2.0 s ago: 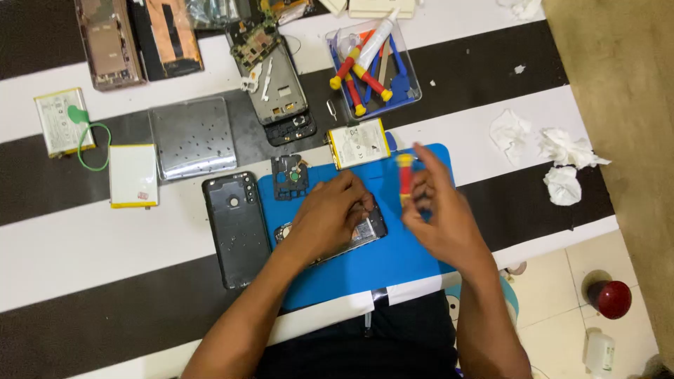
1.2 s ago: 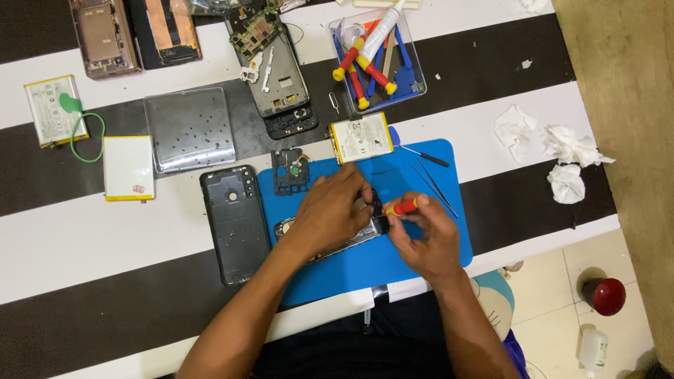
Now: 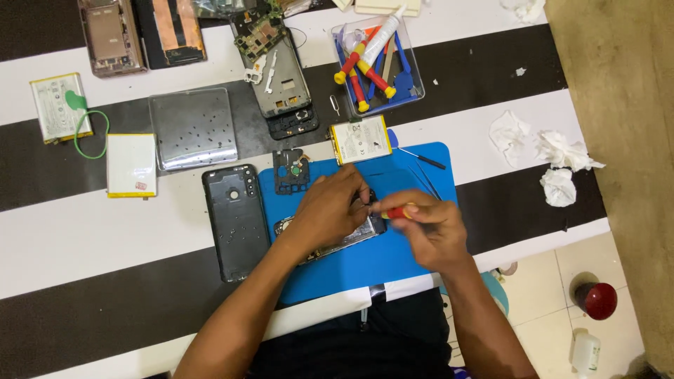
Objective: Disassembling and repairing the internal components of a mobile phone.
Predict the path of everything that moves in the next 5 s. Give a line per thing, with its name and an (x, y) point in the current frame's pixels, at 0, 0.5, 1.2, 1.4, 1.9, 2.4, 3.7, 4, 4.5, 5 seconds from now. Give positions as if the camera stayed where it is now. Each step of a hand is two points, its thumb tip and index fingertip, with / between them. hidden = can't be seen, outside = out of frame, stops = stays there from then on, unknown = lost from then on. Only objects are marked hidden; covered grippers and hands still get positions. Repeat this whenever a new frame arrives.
red and yellow screwdriver: (395, 213) (386, 209) (390, 209) (384, 208) (389, 209) (393, 206) (390, 207) (389, 206) (387, 211) (381, 211)
left hand: (366, 216)/(361, 205) (378, 213)/(391, 211) (351, 183)/(362, 178) (352, 184)/(363, 179) (353, 182)/(362, 178) (351, 184)/(361, 177) (352, 183)/(361, 177) (356, 193)/(369, 182) (354, 201)/(369, 188) (355, 198)/(369, 189)
right hand: (392, 217)/(395, 212) (372, 229)/(379, 211) (381, 215)/(395, 204) (389, 207)/(387, 203) (381, 216)/(397, 203) (402, 204)/(404, 200) (380, 215)/(399, 203) (380, 217)/(393, 204) (396, 211)/(392, 213) (380, 213)/(380, 216)

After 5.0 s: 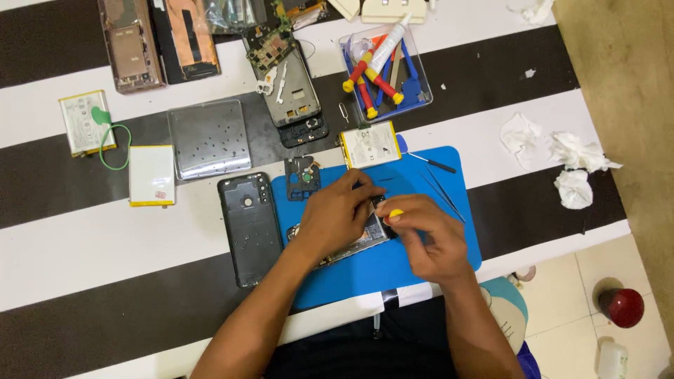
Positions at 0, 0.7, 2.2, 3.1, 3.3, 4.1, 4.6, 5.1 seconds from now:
red and yellow screwdriver: (392, 217) (398, 222) (396, 219) (404, 219) (398, 218) (399, 205) (399, 203) (403, 210)
opened phone chassis with orange flex cables: (344, 236) (344, 236) (344, 236) (344, 236) (344, 236) (343, 220) stops
left hand: (366, 205)/(380, 197) (370, 205)/(385, 194) (378, 215)/(380, 198) (376, 211)/(372, 201) (376, 209)/(371, 199) (358, 244)/(372, 194) (366, 244)/(374, 194) (370, 246)/(376, 192)
right hand: (391, 220)/(391, 222) (397, 223)/(408, 224) (397, 225)/(400, 220) (409, 219)/(417, 219) (391, 222)/(408, 215) (396, 211)/(406, 197) (388, 213)/(405, 192) (390, 219)/(415, 204)

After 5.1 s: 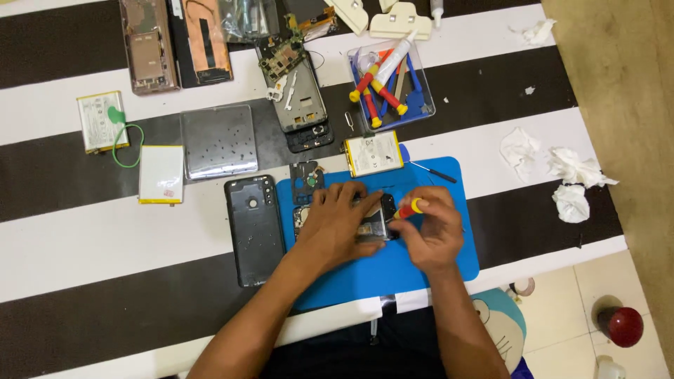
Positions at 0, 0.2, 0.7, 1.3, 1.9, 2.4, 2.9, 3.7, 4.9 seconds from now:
red and yellow screwdriver: (406, 211) (405, 212) (408, 204) (411, 205) (415, 196) (449, 198) (463, 194) (448, 195) (446, 192)
left hand: (373, 246)/(380, 193) (391, 242)/(388, 186) (395, 237)/(390, 188) (393, 234)/(391, 190) (382, 241)/(389, 189) (391, 238)/(390, 190) (388, 237)/(388, 191) (391, 238)/(393, 191) (384, 192)/(389, 187)
right hand: (393, 219)/(417, 204) (405, 215)/(411, 207) (401, 212)/(420, 193) (405, 209)/(424, 197) (406, 205)/(430, 176) (440, 202)/(483, 178) (453, 197)/(499, 175) (443, 198)/(481, 175) (441, 196)/(477, 168)

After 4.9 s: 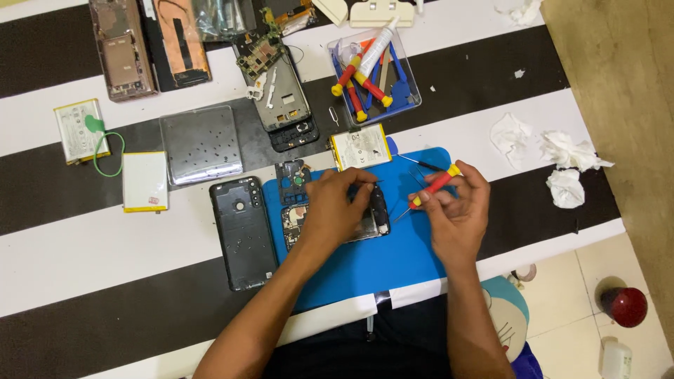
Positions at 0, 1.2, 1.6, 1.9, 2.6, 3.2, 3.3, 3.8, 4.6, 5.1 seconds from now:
red and yellow screwdriver: (434, 186) (389, 175) stops
small black speaker cover: (378, 205) (356, 200) (356, 201) (344, 203) (239, 253) (242, 248) (243, 248) (253, 237) (312, 224) (356, 244)
left hand: (370, 189)/(375, 184) (338, 188)/(344, 180) (339, 187)/(345, 181) (327, 195)/(332, 180) (215, 254)/(222, 237) (231, 266)/(226, 244) (231, 263)/(226, 246) (231, 250)/(224, 234) (285, 226)/(289, 212) (340, 229)/(346, 216)
right hand: (428, 190)/(462, 161) (375, 216)/(374, 204) (373, 212)/(367, 210) (364, 214)/(357, 217) (264, 240)/(254, 240) (270, 246)/(255, 239) (270, 242)/(257, 238) (281, 235)/(276, 224) (335, 230)/(331, 215) (366, 266)/(373, 247)

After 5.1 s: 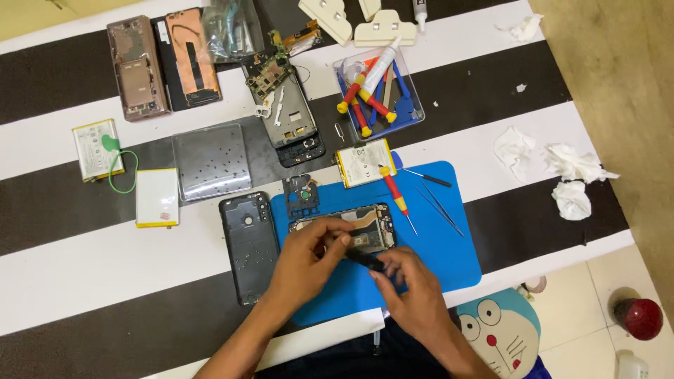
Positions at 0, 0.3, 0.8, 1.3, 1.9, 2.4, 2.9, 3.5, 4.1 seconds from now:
red and yellow screwdriver: (394, 191) (394, 191) (394, 191) (394, 191) (394, 191) (394, 191) (394, 191) (396, 183) (399, 177)
small black speaker cover: (363, 258) (416, 244) (414, 238) (411, 229) (406, 223) stops
left hand: (348, 243)/(353, 229) (344, 229)/(349, 217) (338, 213)/(340, 201) (334, 216)/(336, 204) (315, 212)/(317, 200) (314, 208)/(323, 207) (310, 208)/(320, 203) (312, 209)/(321, 204) (316, 208)/(325, 206)
right hand: (375, 279)/(381, 260) (417, 266)/(431, 249) (417, 261)/(429, 245) (411, 251)/(427, 240) (424, 238)/(435, 237) (431, 226)/(435, 231) (421, 192)/(430, 186) (402, 188)/(411, 169) (400, 188)/(406, 154)

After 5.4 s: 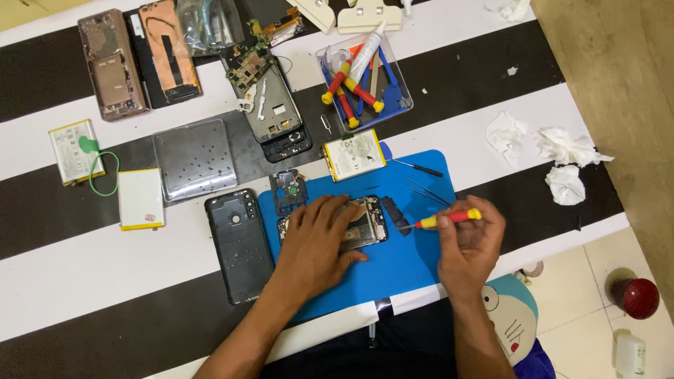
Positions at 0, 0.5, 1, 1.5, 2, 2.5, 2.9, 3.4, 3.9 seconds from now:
red and yellow screwdriver: (447, 219) (439, 213) (419, 216) (416, 215) (438, 224) (434, 217) (424, 221) stops
thin black-handled screwdriver: (421, 168) (421, 168) (421, 168) (421, 168) (421, 168) (421, 168) (421, 168) (422, 196) (413, 233)
left hand: (364, 257)/(359, 204) (360, 249)/(362, 201) (360, 245)/(367, 201) (361, 245)/(374, 202) (361, 245)/(371, 199) (360, 248)/(365, 200) stops
right hand: (444, 216)/(473, 196) (430, 213)/(459, 218) (414, 216)/(416, 206) (414, 219)/(412, 207) (444, 225)/(435, 218) (433, 219)/(431, 209) (440, 176)/(443, 161) (447, 198)/(434, 194) (424, 228)/(415, 228)

